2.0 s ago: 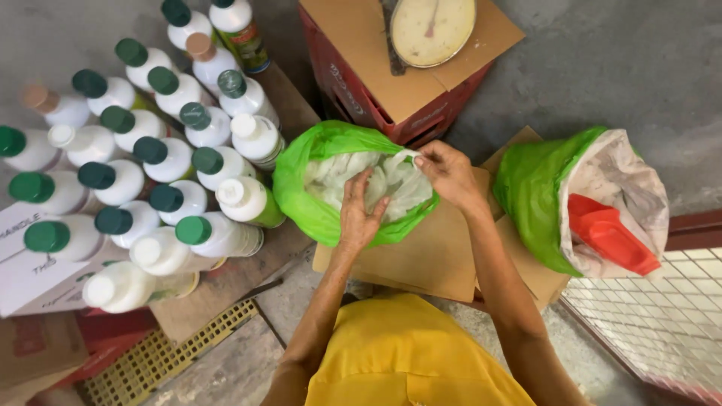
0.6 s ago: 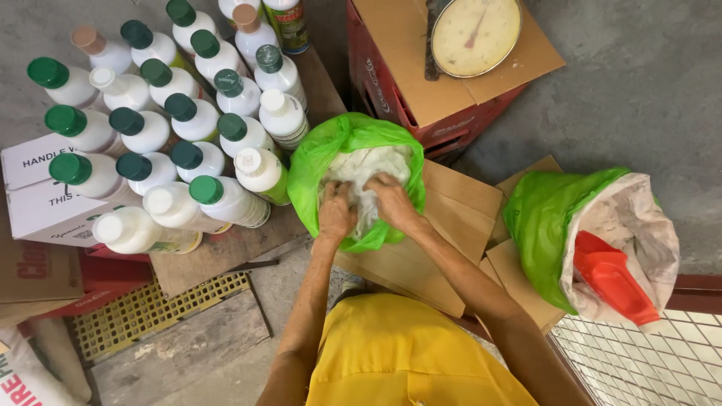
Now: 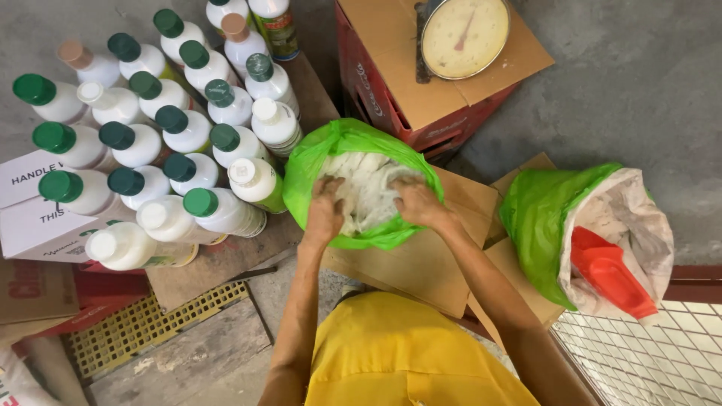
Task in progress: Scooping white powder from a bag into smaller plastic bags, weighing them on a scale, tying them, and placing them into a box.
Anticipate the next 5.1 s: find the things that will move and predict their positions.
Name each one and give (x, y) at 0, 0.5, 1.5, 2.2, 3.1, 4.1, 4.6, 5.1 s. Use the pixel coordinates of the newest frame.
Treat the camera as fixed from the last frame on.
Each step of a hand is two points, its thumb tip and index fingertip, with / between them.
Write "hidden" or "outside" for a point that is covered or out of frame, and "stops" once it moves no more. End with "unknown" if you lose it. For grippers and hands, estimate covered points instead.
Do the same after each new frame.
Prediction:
small translucent plastic bag: hidden (394, 193) (399, 202) (545, 320) outside outside outside outside
left hand: (343, 205)/(342, 181) (328, 174)/(326, 171) (360, 170)/(365, 167) (563, 279)/(574, 284) (563, 367)/(565, 378) (547, 378)/(549, 384) outside outside
right hand: (398, 203)/(390, 189) (390, 214)/(381, 203) (438, 208)/(436, 202) (532, 352)/(532, 342) outside outside outside outside

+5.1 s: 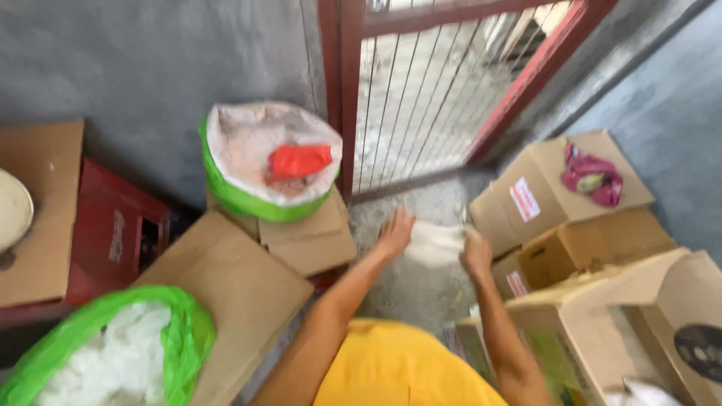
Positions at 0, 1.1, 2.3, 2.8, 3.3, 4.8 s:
small translucent plastic bag: (434, 242) (396, 227) (253, 247) (250, 242) (241, 255) (241, 255)
red plastic scoop: (300, 161) (300, 161) (300, 156) (326, 142) (314, 149) (284, 142)
left hand: (411, 222)/(416, 217) (366, 224)/(361, 209) (200, 263)/(191, 262) (211, 229)/(178, 225) (267, 174)/(227, 161) (266, 164)/(235, 153)
right hand: (466, 234)/(461, 224) (445, 202)/(435, 207) (294, 160)/(286, 141) (319, 139)/(316, 127) (316, 138)/(322, 135) (291, 135)/(279, 134)

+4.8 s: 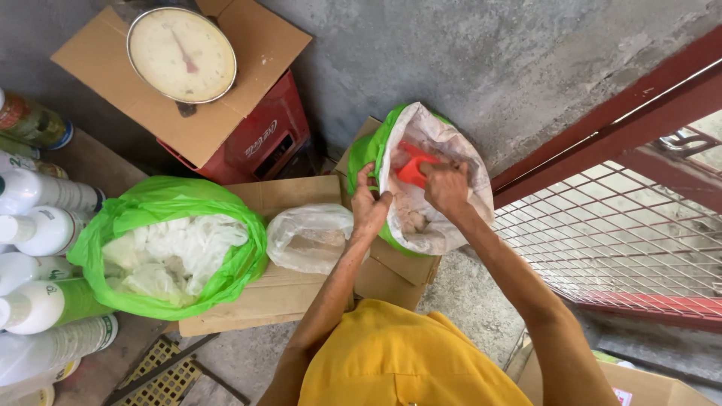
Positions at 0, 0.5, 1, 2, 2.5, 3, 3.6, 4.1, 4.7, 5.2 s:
red plastic scoop: (415, 167) (401, 176) (409, 169) (409, 204) (419, 196) (438, 210) (374, 267) (319, 227) (323, 222) (328, 217)
left hand: (389, 193)/(374, 164) (386, 195)/(370, 166) (384, 197)/(369, 167) (386, 205)/(372, 175) (378, 207)/(364, 184) (334, 222)/(323, 188) (288, 218)/(283, 213) (272, 212)/(266, 204) (270, 204)/(264, 197) (269, 203)/(264, 194)
right hand: (429, 180)/(420, 171) (410, 185)/(412, 174) (415, 177)/(422, 171) (416, 205)/(422, 204) (426, 207)/(431, 207) (439, 232)/(446, 238) (385, 284)/(392, 283) (310, 247)/(316, 237) (320, 232)/(313, 227) (328, 233)/(329, 221)

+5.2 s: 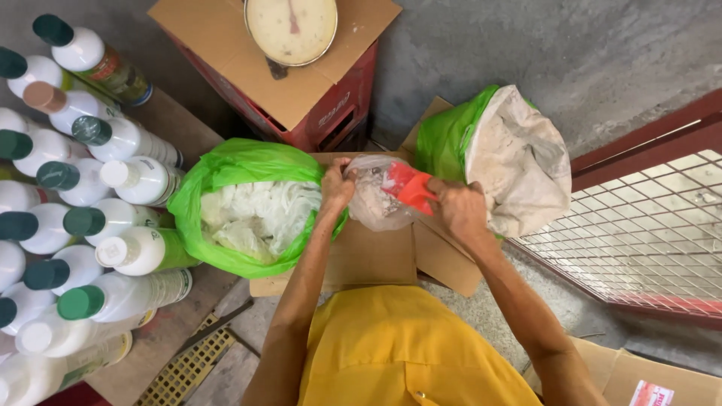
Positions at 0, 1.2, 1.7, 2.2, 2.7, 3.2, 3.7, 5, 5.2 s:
small translucent plastic bag: (378, 195) (397, 195) (391, 192) (386, 154) outside outside hidden outside outside
red plastic scoop: (410, 187) (489, 178) (497, 179) (497, 179) (497, 179) (497, 179) (497, 179) (477, 154) (474, 164)
left hand: (354, 167)/(349, 158) (372, 188)/(358, 168) (370, 201)/(355, 179) (349, 133)/(343, 104) outside outside outside (465, 162)/(451, 133) (466, 161)/(452, 132)
right hand: (429, 199)/(432, 187) (496, 180)/(507, 173) (410, 180)/(427, 158) (414, 126)/(408, 124) unknown

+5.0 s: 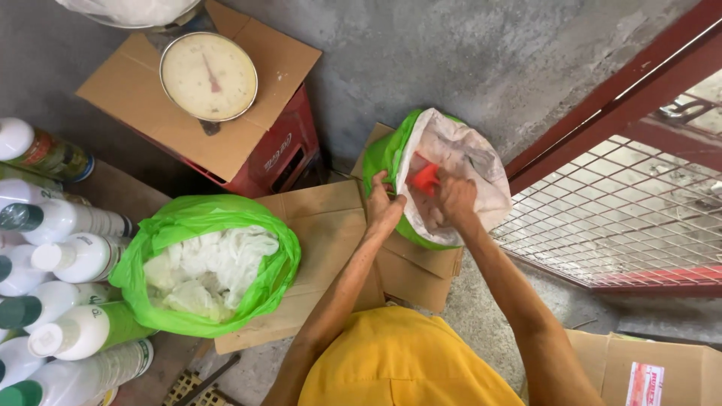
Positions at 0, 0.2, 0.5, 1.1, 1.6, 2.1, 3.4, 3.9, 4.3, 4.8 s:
small translucent plastic bag: (130, 9) (130, 9) (130, 9) (130, 9) (130, 9) (130, 9) outside outside outside outside
red plastic scoop: (424, 178) (423, 188) (424, 177) (437, 192) (428, 190) (458, 185) outside outside (225, 1) (405, 95)
left hand: (402, 194)/(385, 169) (403, 192)/(386, 167) (406, 194)/(388, 168) (403, 195)/(385, 169) (396, 193)/(374, 170) (397, 195)/(370, 167) outside outside outside (233, 114)/(219, 95)
right hand: (436, 183)/(439, 173) (432, 193)/(435, 180) (427, 175)/(434, 167) (450, 202)/(460, 199) (442, 203)/(453, 201) (470, 200)/(481, 200) outside outside unknown

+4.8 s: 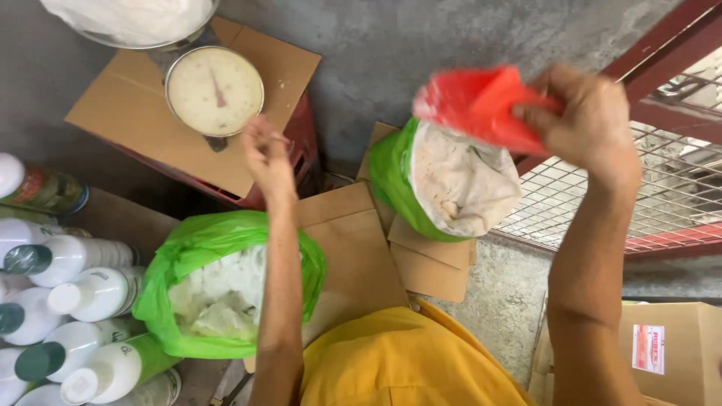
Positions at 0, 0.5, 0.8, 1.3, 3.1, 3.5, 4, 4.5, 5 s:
small translucent plastic bag: (130, 17) (130, 17) (130, 17) (130, 17) (252, 99) (353, 231) (354, 235) (351, 241) (336, 257)
red plastic scoop: (485, 107) (437, 178) stops
left hand: (278, 135)/(263, 117) (459, 163)/(456, 153) (453, 153)/(441, 137) (469, 172)/(467, 145) (218, 76)/(212, 57) (325, 219)/(326, 209) (330, 221)/(326, 218) (313, 204)/(311, 199) (291, 192)/(283, 172)
right hand: (518, 111)/(531, 100) (474, 168)/(481, 143) (502, 129)/(495, 111) (473, 131)/(466, 120) (346, 54)/(341, 30) (382, 204)/(378, 194) (377, 212)/(374, 206) (395, 193)/(386, 180) (393, 174)/(383, 145)

